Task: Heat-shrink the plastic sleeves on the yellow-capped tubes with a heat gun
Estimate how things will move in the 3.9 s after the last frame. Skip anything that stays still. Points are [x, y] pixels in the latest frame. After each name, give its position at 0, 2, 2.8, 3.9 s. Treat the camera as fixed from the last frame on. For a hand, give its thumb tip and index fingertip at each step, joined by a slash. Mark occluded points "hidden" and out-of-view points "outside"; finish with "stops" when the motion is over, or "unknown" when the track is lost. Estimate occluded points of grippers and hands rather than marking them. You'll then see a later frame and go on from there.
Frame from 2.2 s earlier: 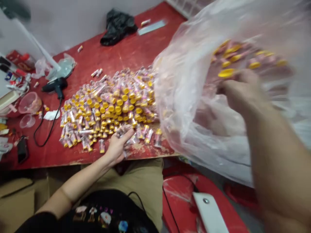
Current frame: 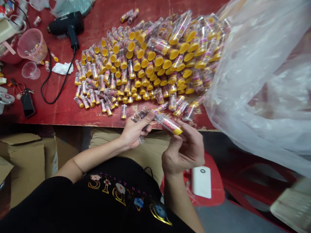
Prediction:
bunch of printed plastic sleeves: [141, 119] [166, 96] [145, 115] [152, 118]
yellow-capped tube: hidden hidden [180, 115] [172, 123]
left hand: [159, 110]/[149, 118] [194, 90]/[170, 96] [162, 105]/[150, 108] [183, 122]/[163, 119]
right hand: [173, 135]/[182, 127] outside/[310, 18] [165, 108]/[163, 109] [171, 135]/[183, 119]

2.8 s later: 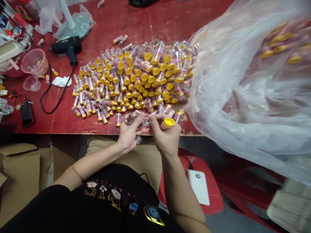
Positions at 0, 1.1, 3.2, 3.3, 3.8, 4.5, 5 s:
bunch of printed plastic sleeves: [136, 123] [142, 125] [163, 98] [158, 105] [128, 124] [135, 130] [136, 127]
yellow-capped tube: [165, 122] [158, 130] hidden hidden hidden hidden hidden
yellow-capped tube: hidden hidden [307, 60] [221, 103] [155, 117] [156, 126] [156, 128]
left hand: [149, 114]/[140, 117] [165, 128]/[152, 126] [179, 86]/[173, 95] [176, 91]/[170, 97] [142, 116]/[139, 118] [149, 112]/[144, 118] [154, 120]/[146, 120]
right hand: [152, 116]/[152, 118] [159, 140]/[166, 126] [258, 62]/[268, 67] [199, 97]/[200, 96] [141, 116]/[145, 114] [154, 132]/[160, 124] [154, 140]/[165, 128]

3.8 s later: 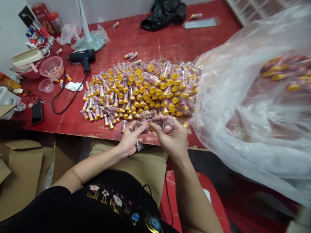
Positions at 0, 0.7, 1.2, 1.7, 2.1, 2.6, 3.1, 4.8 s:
bunch of printed plastic sleeves: [137, 129] [143, 136] [145, 133] [145, 138] [145, 135] [135, 125] [161, 121] [139, 131]
yellow-capped tube: [163, 125] [163, 133] [164, 135] [166, 132] [164, 129] hidden hidden hidden
left hand: [152, 123]/[147, 125] [158, 119]/[152, 125] [163, 128]/[153, 127] [171, 140]/[164, 136] [171, 137]/[163, 133] [143, 117]/[143, 109] [172, 113]/[167, 120] [145, 121]/[144, 126]
right hand: [149, 123]/[153, 122] [161, 139]/[167, 132] [161, 147]/[174, 135] [169, 144]/[176, 136] [167, 138]/[171, 133] [191, 62]/[189, 58] [269, 62]/[287, 62] unknown

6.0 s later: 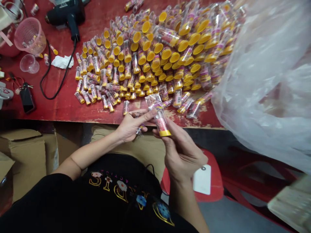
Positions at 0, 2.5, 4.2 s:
bunch of printed plastic sleeves: [139, 122] [162, 88] [139, 114]
yellow-capped tube: hidden outside [174, 132]
left hand: [164, 111]/[158, 116] [193, 75]/[177, 85] [157, 101]/[145, 113]
right hand: [159, 136]/[169, 123] outside/[306, 58] [167, 130]/[168, 121]

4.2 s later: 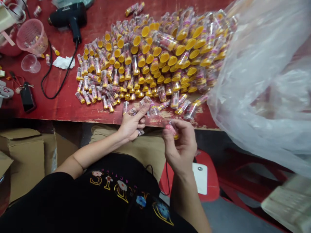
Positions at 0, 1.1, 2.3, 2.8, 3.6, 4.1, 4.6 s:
bunch of printed plastic sleeves: [138, 113] [141, 120] [146, 86] [188, 84] [167, 95] [138, 107] [143, 116]
yellow-capped tube: [172, 131] [162, 119] hidden hidden hidden hidden hidden
yellow-capped tube: hidden hidden hidden hidden [234, 117] [174, 123] hidden
left hand: [155, 101]/[144, 112] [166, 124]/[164, 117] [159, 75]/[160, 74] [220, 76]/[187, 90] [197, 85]/[179, 96] [152, 103]/[144, 110] [158, 112]/[149, 119]
right hand: [165, 129]/[166, 121] [165, 129]/[170, 124] [192, 91]/[211, 84] outside [228, 109]/[225, 110] [183, 107]/[169, 114] unknown

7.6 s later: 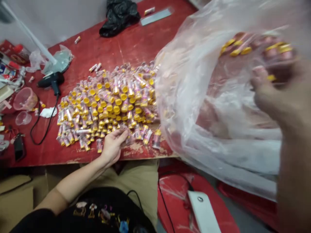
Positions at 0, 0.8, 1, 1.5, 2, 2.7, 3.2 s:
bunch of printed plastic sleeves: [120, 133] [103, 154] [106, 156] [107, 157] [108, 159] hidden hidden
yellow-capped tube: [263, 74] [116, 175] [115, 177] [116, 179] [115, 178] [112, 163] [112, 161]
left hand: [132, 132]/[129, 132] [105, 150]/[106, 150] [106, 150]/[107, 150] [107, 149]/[109, 153] [107, 151]/[110, 155] [109, 167]/[114, 145] [110, 168]/[115, 144]
right hand: [235, 85]/[243, 79] [117, 183]/[116, 175] [117, 184]/[116, 176] [118, 185]/[116, 176] [118, 185]/[116, 177] [113, 175]/[115, 166] [116, 170]/[116, 164]

